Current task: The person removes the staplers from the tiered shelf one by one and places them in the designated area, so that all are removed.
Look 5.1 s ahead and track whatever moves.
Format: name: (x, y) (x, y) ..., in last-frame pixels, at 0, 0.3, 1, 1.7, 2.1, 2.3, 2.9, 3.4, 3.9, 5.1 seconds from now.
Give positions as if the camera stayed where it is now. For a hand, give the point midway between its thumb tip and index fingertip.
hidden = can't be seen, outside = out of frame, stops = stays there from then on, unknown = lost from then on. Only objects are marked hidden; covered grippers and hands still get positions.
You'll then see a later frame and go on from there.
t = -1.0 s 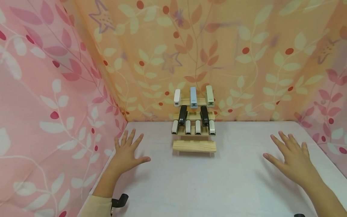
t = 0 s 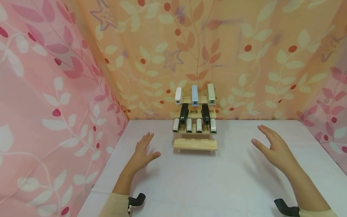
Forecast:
pale green stapler: (211, 93) (211, 93) (211, 93) (211, 93) (211, 93) (211, 93) (211, 93) (211, 93) (212, 93) (229, 104)
left hand: (156, 144) (159, 143) (170, 144) (175, 142) stops
right hand: (257, 134) (252, 128) (238, 113) (223, 102) (217, 99) (215, 98) (210, 97) (210, 98) (215, 98) (237, 108)

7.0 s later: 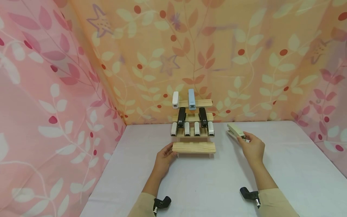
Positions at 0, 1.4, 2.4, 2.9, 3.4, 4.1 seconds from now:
pale green stapler: (236, 132) (234, 137) (232, 141) (232, 141) (232, 141) hidden
right hand: (241, 135) (237, 146) (238, 139) (225, 131) (206, 112) (194, 103)

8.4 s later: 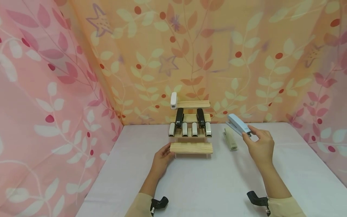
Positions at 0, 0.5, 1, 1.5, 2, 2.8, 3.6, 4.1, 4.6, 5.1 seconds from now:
light blue stapler: (239, 125) (247, 128) (249, 132) (247, 135) (244, 136) (243, 137) (243, 139) stops
right hand: (247, 130) (254, 132) (255, 135) (253, 138) (249, 141) (247, 146) (248, 144) (244, 137) (229, 121) (205, 107)

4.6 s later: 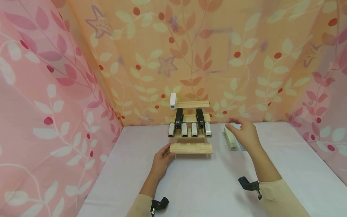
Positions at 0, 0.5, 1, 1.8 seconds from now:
right hand: (228, 121) (204, 107) (184, 101) (171, 106)

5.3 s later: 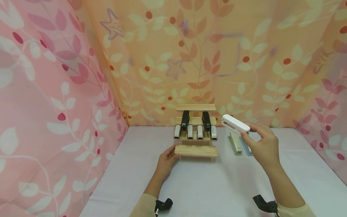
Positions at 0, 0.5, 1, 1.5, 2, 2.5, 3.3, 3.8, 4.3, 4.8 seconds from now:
white stapler: (236, 124) (252, 128) (260, 128) (264, 133) (265, 137) (263, 140) (260, 143) stops
right hand: (244, 129) (261, 134) (269, 133) (272, 137) (273, 140) (271, 143) (267, 148) (265, 150) stops

